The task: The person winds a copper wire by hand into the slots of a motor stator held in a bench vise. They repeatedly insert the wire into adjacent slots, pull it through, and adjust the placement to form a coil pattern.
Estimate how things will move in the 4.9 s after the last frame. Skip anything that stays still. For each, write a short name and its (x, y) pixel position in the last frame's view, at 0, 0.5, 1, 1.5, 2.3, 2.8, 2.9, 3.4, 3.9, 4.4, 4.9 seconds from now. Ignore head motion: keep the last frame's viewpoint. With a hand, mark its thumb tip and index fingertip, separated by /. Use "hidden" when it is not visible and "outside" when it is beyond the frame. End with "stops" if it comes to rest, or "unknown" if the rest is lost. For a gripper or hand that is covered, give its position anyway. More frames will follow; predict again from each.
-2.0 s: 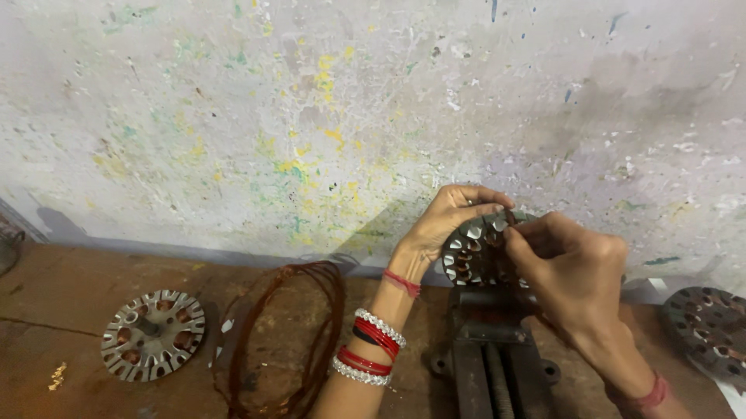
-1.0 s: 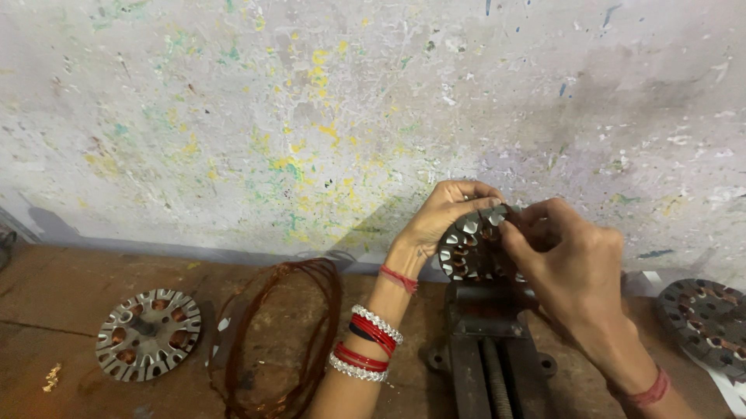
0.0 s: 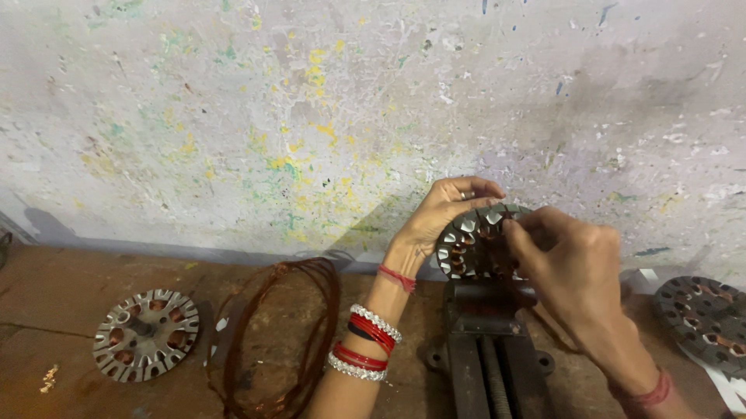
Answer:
left hand: (490, 202)/(497, 198) (490, 202)/(499, 201) (490, 202)/(498, 199) (489, 202)/(499, 202) (490, 206)/(497, 203) (489, 208)/(497, 203) (488, 208)/(496, 202) (478, 209)/(489, 195) (477, 207)/(486, 185) (478, 205)/(485, 185) (492, 227)/(494, 179)
right hand: (515, 224)/(519, 220) (510, 229)/(520, 222) (512, 234)/(515, 222) (513, 237)/(517, 230) (512, 248)/(511, 237) (512, 262)/(515, 263) (513, 265)/(518, 270) (514, 277)/(522, 286) (519, 278)/(526, 282) (519, 278)/(526, 283) (518, 273)/(521, 275)

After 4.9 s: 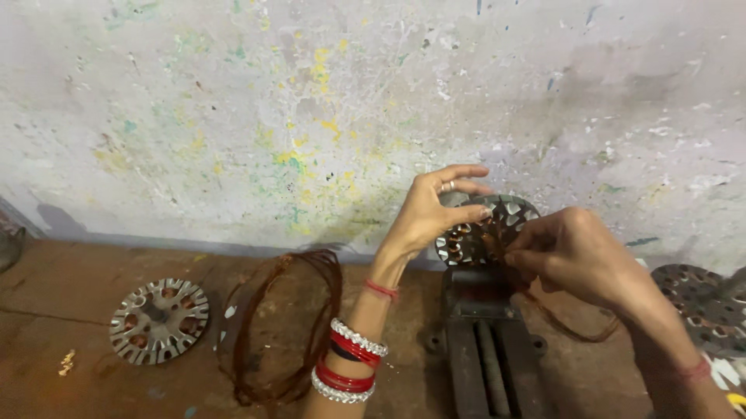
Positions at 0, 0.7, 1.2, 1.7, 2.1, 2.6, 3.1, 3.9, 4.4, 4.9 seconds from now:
left hand: (485, 217)/(487, 172) (491, 235)/(491, 199) (486, 233)/(475, 206) (488, 233)/(485, 208) (487, 232)/(476, 205) (494, 226)/(481, 212) (481, 234)/(489, 204) (499, 264)/(496, 252) (487, 267)/(486, 257) (488, 249)/(484, 240)
right hand: (510, 260)/(512, 261) (513, 262)/(519, 268) (505, 267)/(513, 274) (510, 268)/(515, 274) (507, 269)/(514, 275) (509, 267)/(516, 271) (508, 270)/(515, 275) (517, 271)/(523, 268) (546, 266)/(553, 267) (531, 229)/(531, 225)

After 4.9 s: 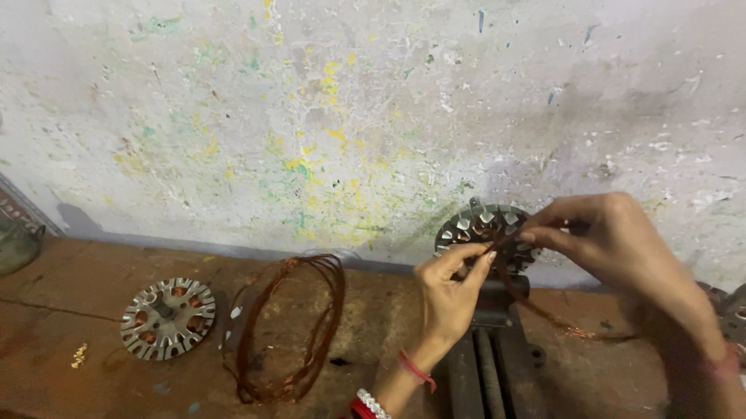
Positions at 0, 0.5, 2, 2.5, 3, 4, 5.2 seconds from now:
copper wire bundle: (527, 303) (540, 297) (561, 290) (564, 289) (561, 290) (566, 284) (568, 284)
left hand: (490, 255)/(487, 246) (487, 251)/(482, 237) stops
right hand: (533, 236)/(533, 232) (488, 201)/(485, 197) (480, 201)/(477, 200) (474, 201)/(481, 205) (476, 197)/(485, 206) (481, 207)/(467, 209) (483, 204)/(474, 204)

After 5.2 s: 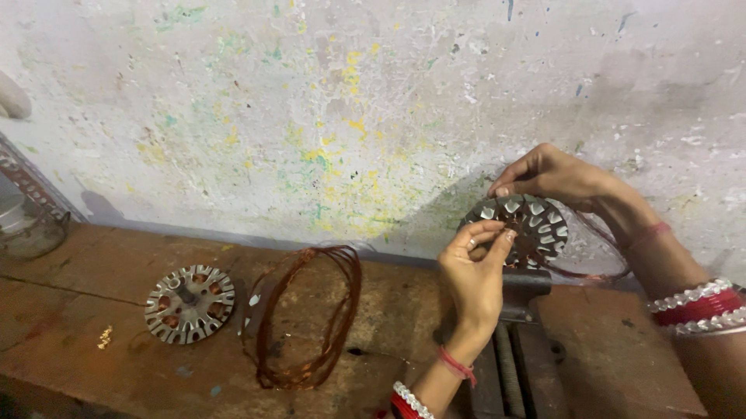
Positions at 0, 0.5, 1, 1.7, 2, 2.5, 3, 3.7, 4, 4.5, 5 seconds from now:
copper wire bundle: (590, 277) (590, 278) (585, 275) (579, 274) (579, 273) (576, 275) (578, 274) (589, 275) (589, 275) (581, 296) (539, 306)
left hand: (511, 233)/(505, 224) (510, 221)/(480, 179) (504, 216)/(501, 189) (517, 225)/(506, 193) (514, 226)/(503, 192) (521, 219)/(503, 189) (515, 223)/(507, 187) (488, 169)/(514, 190) (489, 172)/(511, 176) (486, 165)/(509, 185) (492, 170)/(509, 180)
right hand: (503, 196)/(493, 196) (510, 192)/(500, 188) (513, 195)/(506, 188) (510, 197)/(501, 188) (509, 193)/(498, 183) (508, 192)/(498, 185) (514, 191)/(504, 183) (520, 181)/(522, 177) (523, 183)/(529, 180) (519, 179)/(533, 180) (533, 197)/(539, 196)

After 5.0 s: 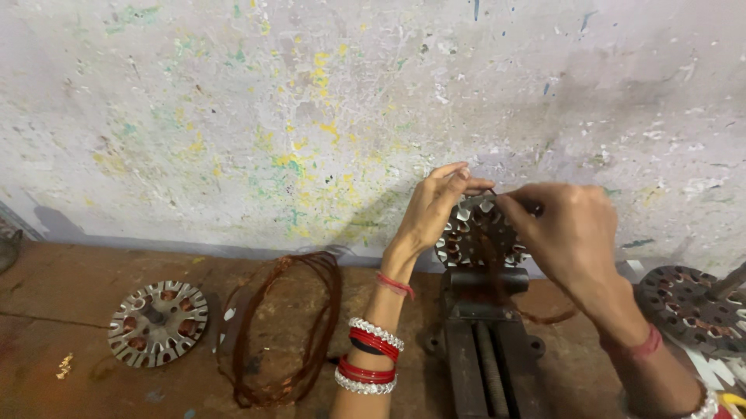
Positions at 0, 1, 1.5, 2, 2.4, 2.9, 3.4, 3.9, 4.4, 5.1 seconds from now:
copper wire bundle: (515, 307) (504, 305) (503, 305) (502, 308) (502, 307) (503, 310) (502, 314) (503, 315) (496, 307) (506, 301)
left hand: (464, 172)/(482, 181) (473, 187)/(492, 193) (473, 187)/(488, 193) (473, 192)/(489, 196) (493, 220)/(488, 211) (486, 225)/(484, 215) (487, 226)/(485, 212) (488, 229)/(484, 206) (487, 227)/(483, 217) (490, 228)/(483, 217)
right hand: (505, 198)/(511, 197) (508, 213)/(516, 211) (505, 228)/(509, 222) (504, 247)/(513, 246) (505, 245)/(516, 244) (502, 264)/(510, 261) (504, 287)/(504, 280) (518, 293)/(518, 289) (509, 296)/(510, 290) (498, 242)/(501, 245)

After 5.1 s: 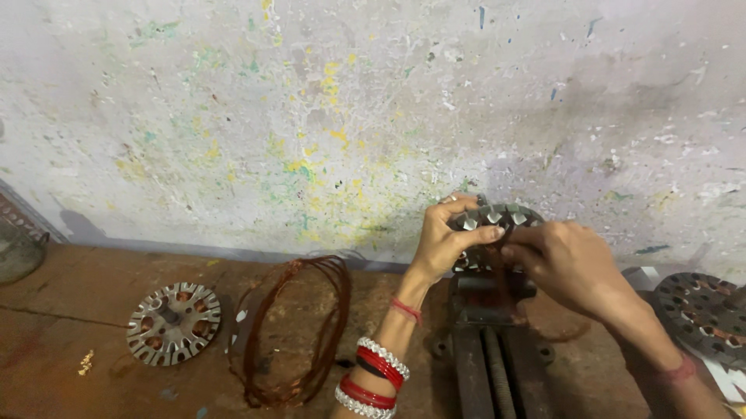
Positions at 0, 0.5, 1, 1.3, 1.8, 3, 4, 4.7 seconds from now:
copper wire bundle: (513, 307) (514, 295) (492, 264) (488, 264) (485, 272) (501, 301) (494, 315) (485, 314)
right hand: (504, 248)/(507, 251) (517, 247)/(528, 240) (484, 260)/(500, 245) (491, 249)/(503, 245) (486, 275)/(496, 283) (509, 254)/(514, 246) (501, 269)/(515, 267) (507, 270)/(512, 268)

